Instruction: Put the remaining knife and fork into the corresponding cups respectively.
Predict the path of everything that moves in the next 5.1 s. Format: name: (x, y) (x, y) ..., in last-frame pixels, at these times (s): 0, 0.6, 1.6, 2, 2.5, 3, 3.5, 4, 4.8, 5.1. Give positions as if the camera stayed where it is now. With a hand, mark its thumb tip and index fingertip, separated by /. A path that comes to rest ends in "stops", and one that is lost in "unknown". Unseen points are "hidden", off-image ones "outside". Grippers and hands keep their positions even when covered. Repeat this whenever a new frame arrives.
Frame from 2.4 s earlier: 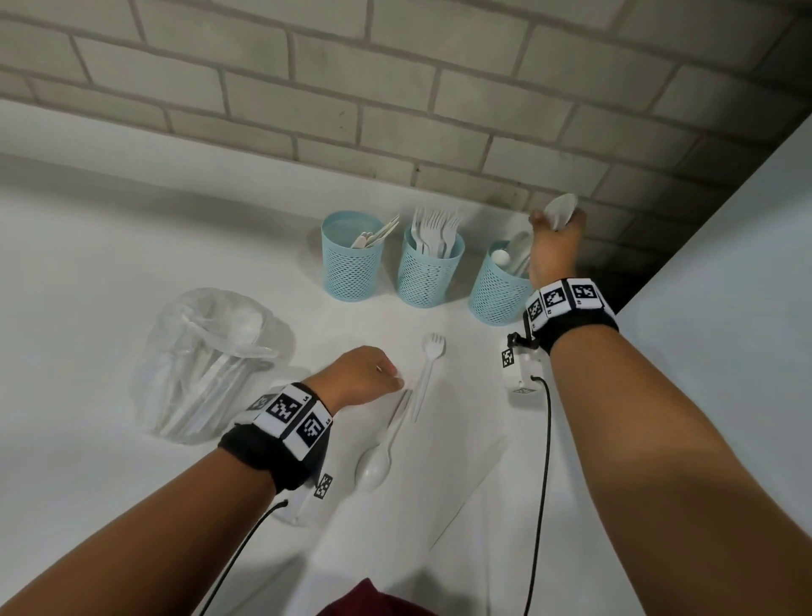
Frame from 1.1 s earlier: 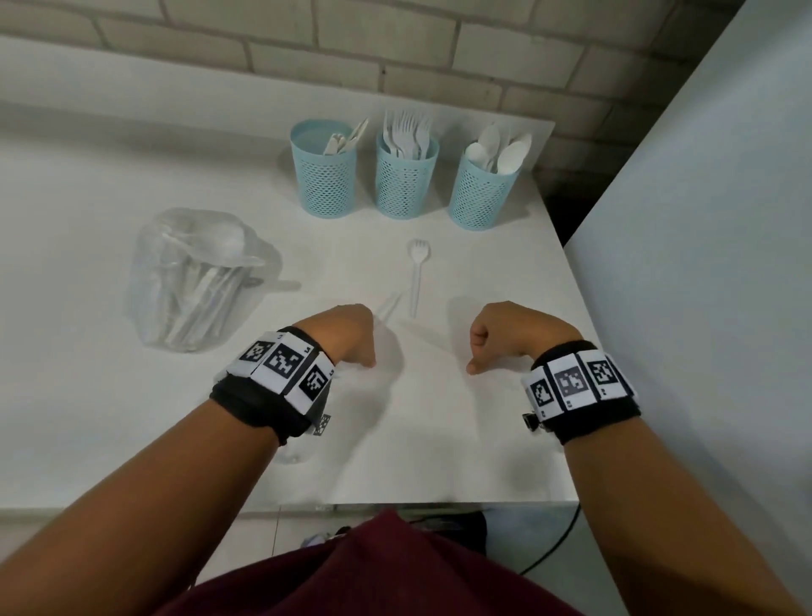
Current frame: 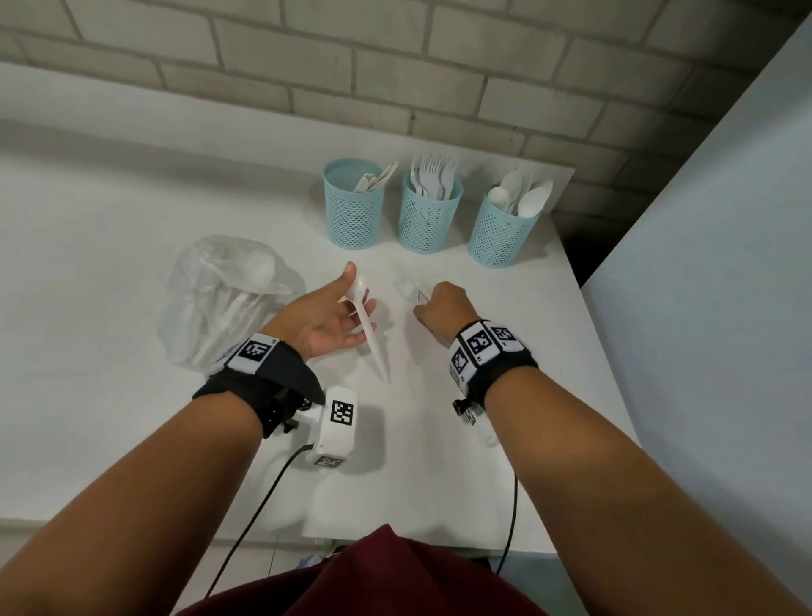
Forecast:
white plastic spoon: (368, 328) (373, 322) (380, 287) (348, 261) (336, 253) (367, 246) (384, 234) (403, 236) (553, 151) hidden
white plastic fork: (419, 297) (402, 301) (399, 274) (367, 243) (349, 245) (386, 230) (474, 150) hidden hidden hidden
white plastic knife: (406, 285) (411, 286) (422, 239) (435, 133) (387, 133) hidden hidden hidden hidden hidden
left hand: (357, 264)/(361, 285) (385, 302)/(388, 302) (396, 268)/(398, 269) (363, 246)/(364, 243) (350, 237)/(352, 233) (386, 229)/(390, 224) (388, 213)/(403, 218) (406, 230)/(406, 225) (383, 250)/(391, 253) (332, 250)/(324, 243)
right hand: (419, 307)/(431, 308) (415, 313)/(426, 312) (415, 234)/(403, 249) (419, 140)/(412, 122) (371, 134)/(376, 116) (385, 180)/(393, 192) (499, 123)/(488, 128) (429, 162)/(426, 168) (584, 131)/(600, 110) (526, 191)/(528, 184)

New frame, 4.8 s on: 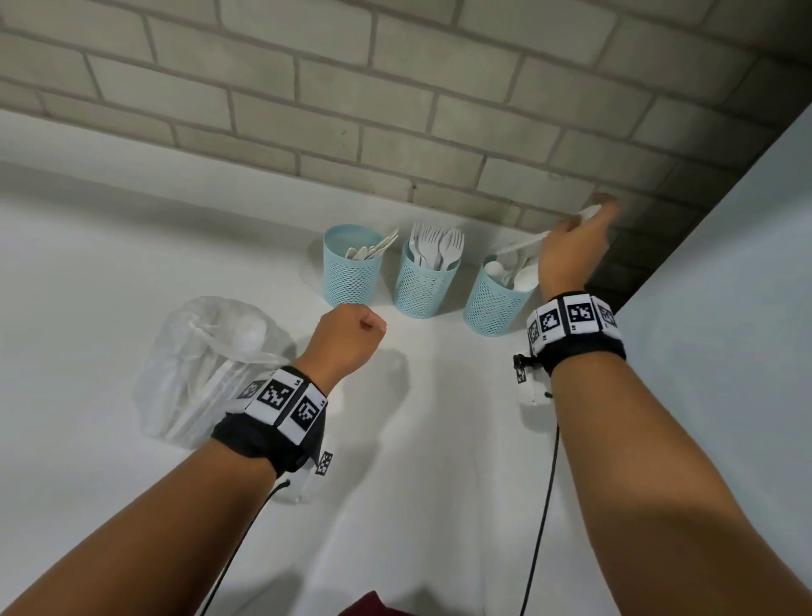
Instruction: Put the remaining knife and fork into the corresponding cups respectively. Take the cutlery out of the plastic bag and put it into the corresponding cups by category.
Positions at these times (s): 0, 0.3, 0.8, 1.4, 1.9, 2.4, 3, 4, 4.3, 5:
clear plastic cutlery bag: (209, 368) (209, 368) (225, 354) (242, 357) (375, 372) (425, 393) (421, 394) (432, 391) (432, 393) (436, 384)
left hand: (377, 322)/(386, 325) (326, 319)/(318, 310) (257, 346)/(164, 322) (237, 314)/(219, 317) (380, 323)/(368, 323) (430, 358)/(407, 311) (421, 358)/(405, 353) (426, 351)/(418, 338) (422, 340)/(409, 351) (439, 304)/(422, 316)
right hand: (578, 219)/(593, 200) (522, 268)/(524, 260) (490, 226)/(521, 189) (333, 291)/(321, 279) (361, 307)/(358, 292) (400, 340)/(408, 338) (417, 286)/(413, 286) (438, 354)/(451, 357) (457, 352)/(461, 356) (471, 295)/(468, 304)

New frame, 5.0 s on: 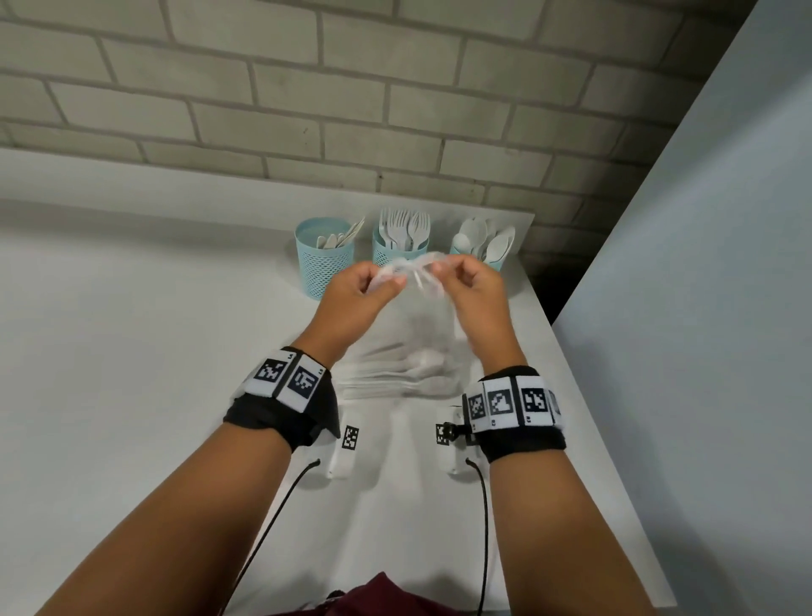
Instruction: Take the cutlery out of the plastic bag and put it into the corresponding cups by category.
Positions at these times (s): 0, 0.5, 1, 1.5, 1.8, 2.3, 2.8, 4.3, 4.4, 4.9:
clear plastic cutlery bag: (403, 345) (401, 348) (395, 363) (398, 366) (393, 356) (391, 361) (387, 369) (386, 359) (385, 355) (379, 356)
left hand: (403, 276)/(391, 290) (340, 182)/(367, 218) (408, 308)/(394, 304) (417, 333)/(367, 342) (387, 310)/(377, 323) (328, 305)/(321, 315) (377, 334)/(334, 311) (334, 340)/(336, 325) (332, 342)/(343, 330) (317, 325)/(326, 318)
right hand: (433, 264)/(431, 273) (455, 214)/(438, 241) (400, 323)/(411, 327) (422, 324)/(428, 323) (454, 292)/(448, 292) (444, 316)/(459, 319) (405, 315)/(436, 332) (446, 327)/(441, 317) (452, 331)/(448, 322) (454, 316)/(448, 315)

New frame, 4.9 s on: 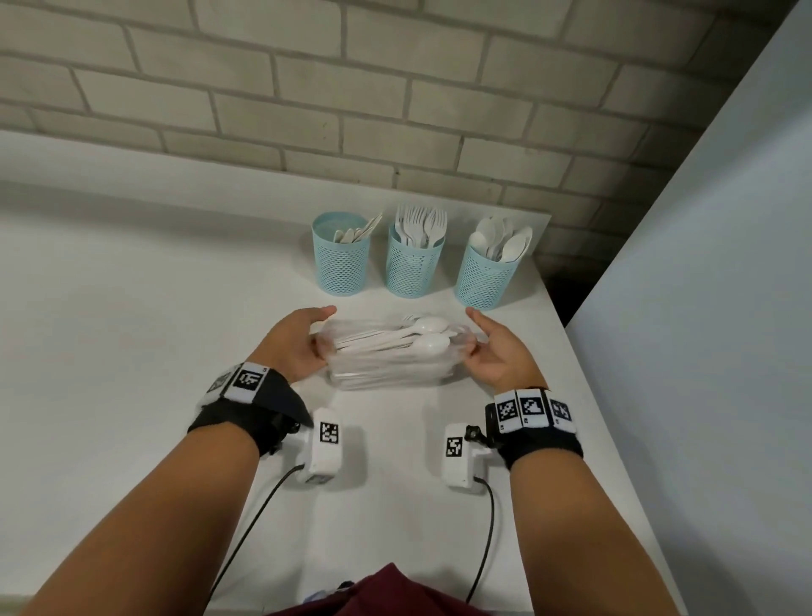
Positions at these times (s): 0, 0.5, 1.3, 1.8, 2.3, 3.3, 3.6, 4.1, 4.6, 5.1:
bunch of white plastic spoons: hidden hidden hidden hidden (401, 286) (413, 293) (421, 290) (421, 268) (416, 280) (509, 227)
bunch of white plastic forks: hidden hidden hidden hidden hidden (391, 294) (386, 287) (390, 285) (390, 282) (399, 273)
white plastic knife: hidden hidden hidden hidden hidden (383, 287) (377, 288) (381, 286) (385, 284) (391, 272)
left hand: (332, 318)/(341, 312) (358, 360)/(346, 310) (403, 343)/(390, 319) (395, 346)/(383, 330) (393, 296)/(394, 303) (407, 283)/(419, 277) (400, 275)/(410, 274) (401, 286)/(405, 267) (409, 273)/(420, 273) (398, 267)/(412, 270)
right hand: (468, 315)/(463, 314) (458, 329)/(445, 310) (455, 328)/(438, 298) (455, 324)/(436, 298) (450, 318)/(443, 292) (407, 255)/(403, 257) (430, 249)/(424, 269) (371, 246)/(398, 257) (427, 254)/(419, 251) (516, 184)/(505, 200)

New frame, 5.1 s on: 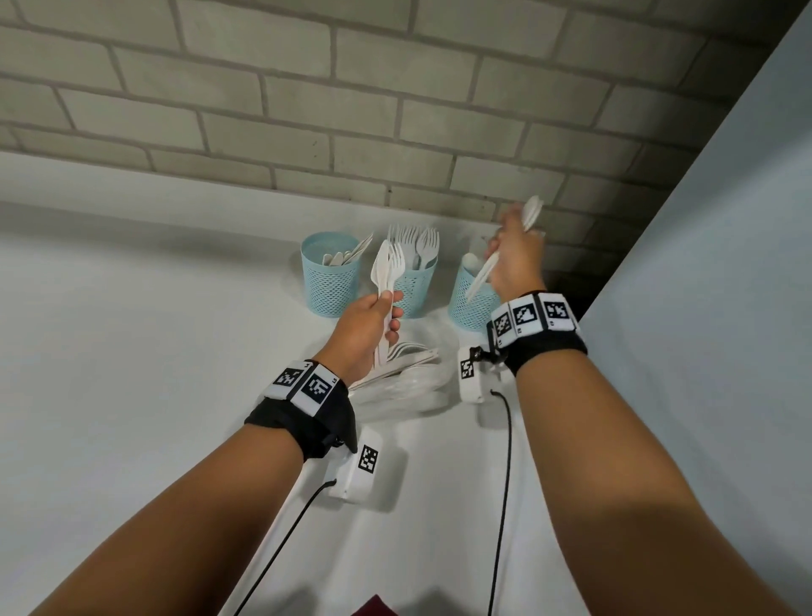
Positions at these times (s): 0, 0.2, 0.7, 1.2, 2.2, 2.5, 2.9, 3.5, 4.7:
bunch of white plastic spoons: (502, 250) (525, 235) hidden hidden hidden hidden hidden hidden hidden
bunch of white plastic forks: (390, 298) (393, 296) (392, 301) (388, 308) (412, 291) (434, 240) (437, 217) hidden hidden
white plastic knife: (381, 297) (384, 297) (380, 303) (374, 302) (338, 280) (312, 220) (302, 194) hidden hidden
left hand: (388, 292)/(403, 294) (398, 295)/(411, 298) (390, 298)/(404, 295) (379, 296)/(398, 294) (349, 273)/(360, 274) (303, 195)/(323, 185) (293, 186)/(299, 171) (328, 236)/(323, 225) (393, 374)/(384, 356)
right hand: (509, 206)/(497, 224) (546, 192)/(530, 208) (494, 239)/(489, 222) (394, 245)/(403, 234) (426, 264)/(411, 257) (451, 196)/(442, 194) (455, 162)/(444, 178) (414, 202)/(416, 204) (443, 354)/(426, 334)

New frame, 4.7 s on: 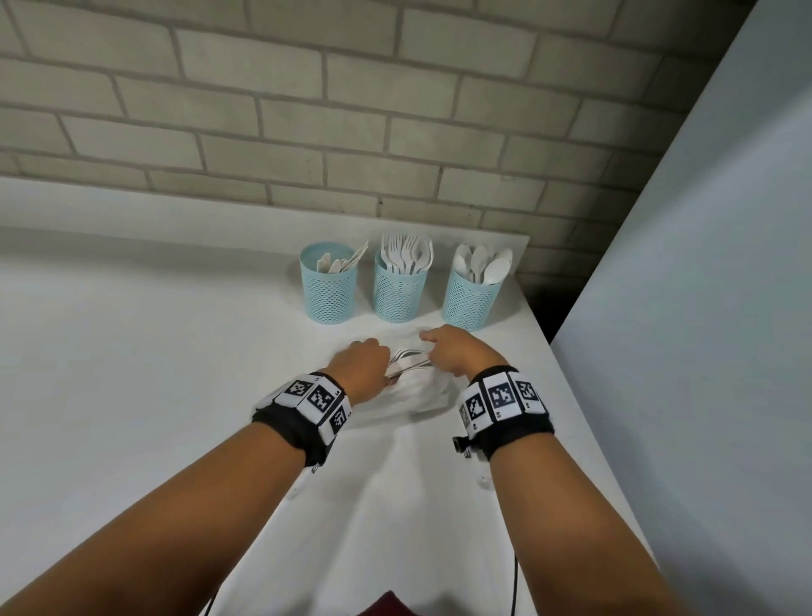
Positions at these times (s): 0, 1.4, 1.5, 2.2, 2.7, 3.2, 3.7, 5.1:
bunch of white plastic forks: hidden (389, 323) (393, 321) (399, 316) (446, 245) hidden hidden hidden
bunch of white plastic knives: hidden (383, 318) (381, 322) (378, 321) (370, 302) (366, 288) (357, 272) (395, 286)
left hand: (393, 374)/(383, 358) (394, 311)/(404, 315) (396, 308)/(409, 311) (395, 311)/(406, 311) (380, 292)/(390, 291) (378, 276)/(388, 274) (365, 263)/(374, 257) (386, 309)/(394, 323)
right hand: (439, 352)/(422, 335) (406, 279)/(395, 295) (394, 290)/(387, 294) (394, 292)/(391, 287) (470, 215)/(459, 222) (415, 246)/(419, 223) (388, 275)/(379, 279) (389, 263)/(387, 273)

